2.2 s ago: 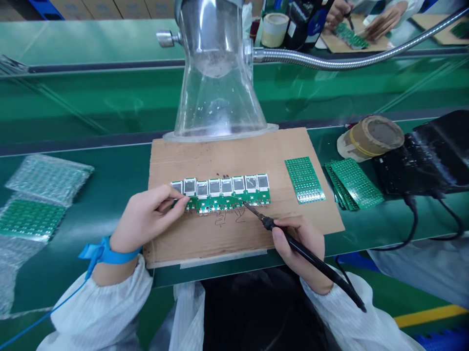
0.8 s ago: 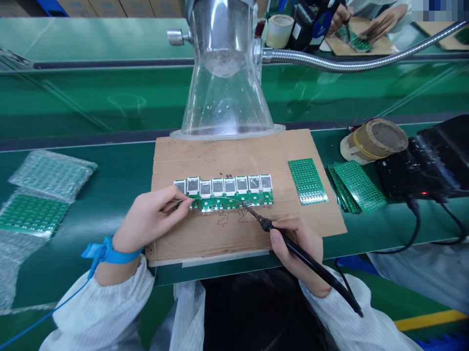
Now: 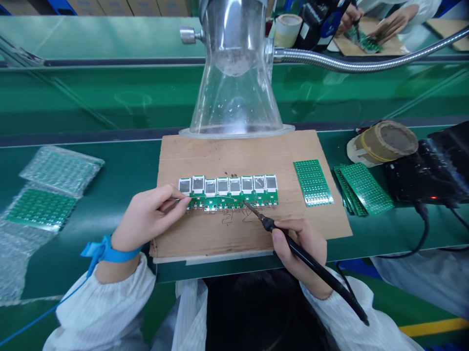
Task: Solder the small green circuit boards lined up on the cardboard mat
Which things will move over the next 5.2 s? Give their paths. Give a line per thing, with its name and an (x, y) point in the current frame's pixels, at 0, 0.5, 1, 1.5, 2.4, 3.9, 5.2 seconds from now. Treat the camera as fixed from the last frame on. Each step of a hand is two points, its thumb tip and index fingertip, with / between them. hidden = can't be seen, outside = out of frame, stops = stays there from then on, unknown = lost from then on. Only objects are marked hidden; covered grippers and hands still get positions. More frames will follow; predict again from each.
black soldering iron: (298, 249) (289, 253) (287, 254) (282, 253) (274, 250) (258, 251) (249, 253)
thin solder wire: (193, 198) (192, 200) (195, 203) (192, 203) (187, 203) (179, 206) (181, 207)
left hand: (185, 200)/(179, 207) (184, 201)/(179, 209) (188, 204)/(184, 212) (186, 203)/(180, 212) (182, 203)/(176, 213) (172, 206)/(167, 215) (174, 208)/(167, 217)
right hand: (274, 228)/(276, 228) (266, 231)/(268, 231) (265, 232)/(267, 233) (260, 232)/(262, 231) (252, 231)/(253, 230) (239, 233)/(238, 230) (230, 235)/(229, 233)

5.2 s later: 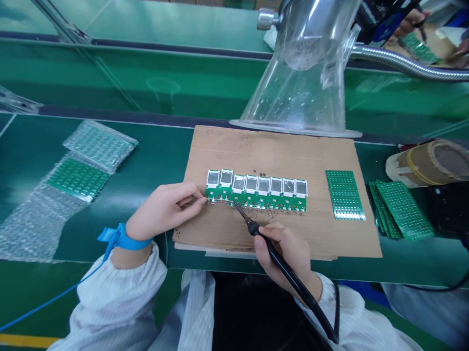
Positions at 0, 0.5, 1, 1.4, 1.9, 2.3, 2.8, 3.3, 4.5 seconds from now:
black soldering iron: (278, 258) (279, 257) (271, 247) (268, 248) (265, 250) (262, 248) (260, 248) (254, 247) (251, 246)
thin solder wire: (209, 199) (207, 201) (203, 194) (205, 196) (204, 196) (204, 195) (204, 195) (194, 195) (200, 197)
left hand: (202, 199)/(194, 207) (202, 200)/(194, 209) (198, 194)/(190, 204) (200, 195)/(194, 204) (198, 196)/(192, 205) (198, 195)/(191, 204) (199, 196)/(192, 204) (190, 194)/(181, 204) (196, 197)/(183, 206)
right hand: (258, 236)/(258, 234) (260, 235)/(261, 232) (251, 224)/(253, 223) (248, 226)/(248, 226) (248, 227)/(247, 229) (243, 225)/(242, 225) (242, 225)/(241, 227) (235, 223)/(235, 225) (233, 225)/(233, 226)

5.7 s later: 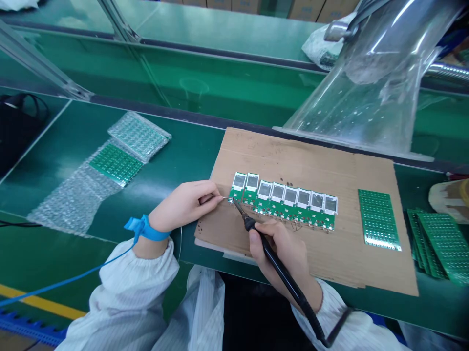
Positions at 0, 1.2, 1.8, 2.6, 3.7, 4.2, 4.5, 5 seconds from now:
black soldering iron: (272, 256) (354, 281) (341, 225) (336, 222) outside (442, 264) (399, 284) (388, 285)
thin solder wire: (224, 198) (183, 229) (190, 275) (273, 279) (273, 208) (276, 220) (275, 222) (278, 224)
brown cardboard sheet: (288, 204) (275, 204) (254, 216) (294, 190) stops
small green circuit board with display: (237, 189) (237, 189) (223, 214) (287, 220) stops
small green circuit board with display: (251, 189) (251, 189) (237, 209) (282, 206) stops
small green circuit board with display: (263, 197) (263, 197) (244, 199) (280, 192) stops
small green circuit board with display: (276, 199) (276, 199) (253, 192) (275, 180) stops
small green circuit board with display: (289, 203) (289, 203) (262, 185) (271, 168) stops
small green circuit board with display: (303, 206) (303, 206) (277, 182) (279, 158) stops
small green circuit board with display: (317, 209) (317, 209) (295, 180) (303, 155) hidden hidden hidden hidden
small green circuit board with display: (330, 212) (330, 212) (312, 177) (301, 139) stops
left hand: (220, 197)/(207, 205) (206, 168)/(209, 169) (200, 213)/(187, 220) (286, 272)/(265, 282) (269, 207)/(266, 209) (272, 218)/(268, 221) (272, 222)/(267, 224) (274, 222)/(266, 226)
right hand: (253, 231)/(254, 232) (316, 276)/(330, 254) (340, 224)/(333, 205) (330, 221)/(328, 200) outside (408, 240)/(431, 234) (357, 263)/(356, 257) (348, 264)/(350, 259)

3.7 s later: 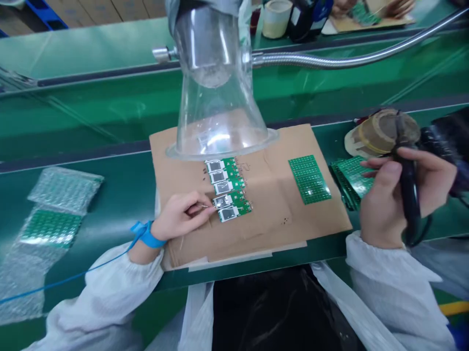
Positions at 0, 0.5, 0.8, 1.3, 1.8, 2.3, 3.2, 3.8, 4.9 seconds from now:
black soldering iron: (407, 180) (338, 203) (314, 232) (304, 237) (303, 238) (302, 237) (310, 233) (302, 236) (303, 235)
thin solder wire: (215, 208) (219, 217) (219, 220) (219, 221) (219, 221) (222, 223) stops
left hand: (210, 209)/(208, 211) (214, 217)/(212, 221) (217, 220)/(211, 225) (216, 220)/(207, 228) (217, 222)/(206, 231) (219, 225)/(211, 234) (219, 224)/(212, 230) (221, 223)/(215, 231) (222, 222)/(217, 228)
right hand: (387, 165)/(394, 149) (316, 193)/(328, 181) (288, 227)/(286, 222) (279, 232)/(278, 227) (278, 231)/(276, 227) (278, 231)/(275, 226) (288, 228)/(285, 222) (279, 230)/(276, 225) (278, 230)/(276, 224)

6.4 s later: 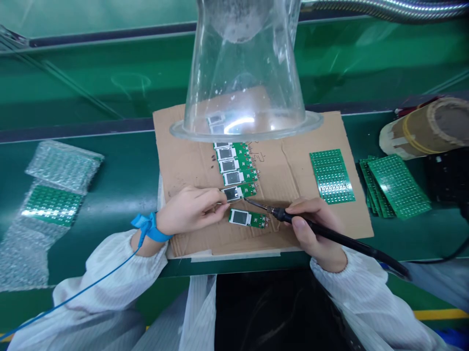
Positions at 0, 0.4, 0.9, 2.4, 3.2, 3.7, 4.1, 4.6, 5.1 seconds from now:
black soldering iron: (320, 229) (330, 225) (318, 211) (321, 184) (305, 191) (309, 191) (306, 191) (309, 191) (323, 182)
thin solder wire: (230, 203) (226, 199) (230, 187) (186, 205) (188, 213) (188, 212) (188, 213) (189, 213) (191, 216)
small green circuit board with display: (240, 192) (242, 197) (247, 208) stops
small green circuit board with display: (236, 165) (236, 165) (236, 165) (237, 164) (238, 166) (238, 166) (238, 166) (238, 166) (241, 175)
left hand: (228, 204)/(223, 207) (224, 199)/(226, 197) (229, 187)/(225, 190) (222, 167)/(218, 171) (224, 173)/(218, 179) (224, 172)/(220, 176) (224, 174)/(218, 180) (225, 175)/(219, 180) (226, 178)/(225, 181)
right hand: (289, 217)/(287, 213) (302, 212)/(301, 207) (288, 199)/(287, 197) (300, 170)/(295, 171) (277, 180)/(277, 181) (281, 179)/(279, 180) (278, 180)/(277, 180) (283, 179)/(281, 178) (302, 167)/(296, 169)

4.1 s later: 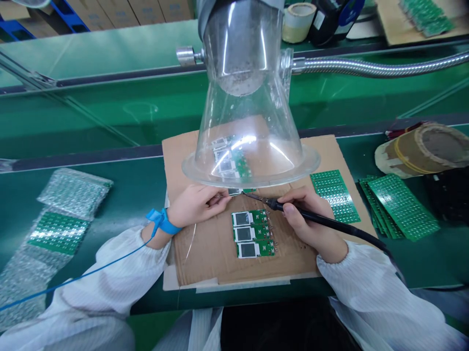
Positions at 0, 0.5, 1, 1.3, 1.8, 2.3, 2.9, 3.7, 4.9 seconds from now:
black soldering iron: (309, 215) (312, 215) (324, 208) (313, 200) (304, 201) (314, 196) (310, 187) (293, 185) (299, 184)
thin solder wire: (193, 239) (193, 239) (196, 243) (192, 236) (194, 236) (194, 234) (189, 221) (193, 225) (193, 224)
small green circuit board with display: (241, 189) (241, 189) (244, 198) stops
small green circuit board with display: (235, 175) (235, 175) (235, 175) (235, 175) (235, 175) (236, 174) (244, 194) stops
left hand: (228, 198)/(221, 203) (228, 198)/(222, 203) (230, 202)/(229, 204) (224, 186)/(224, 185) (227, 187)/(224, 186) (220, 180)/(224, 178) (225, 176)/(224, 174) stops
right hand: (281, 204)/(280, 203) (286, 203)/(283, 202) (303, 193)/(297, 194) (285, 185)/(282, 187) (275, 189)/(275, 193) (291, 183)/(286, 184) (286, 172)/(282, 180) (270, 177)/(270, 178) (279, 172)/(276, 176)

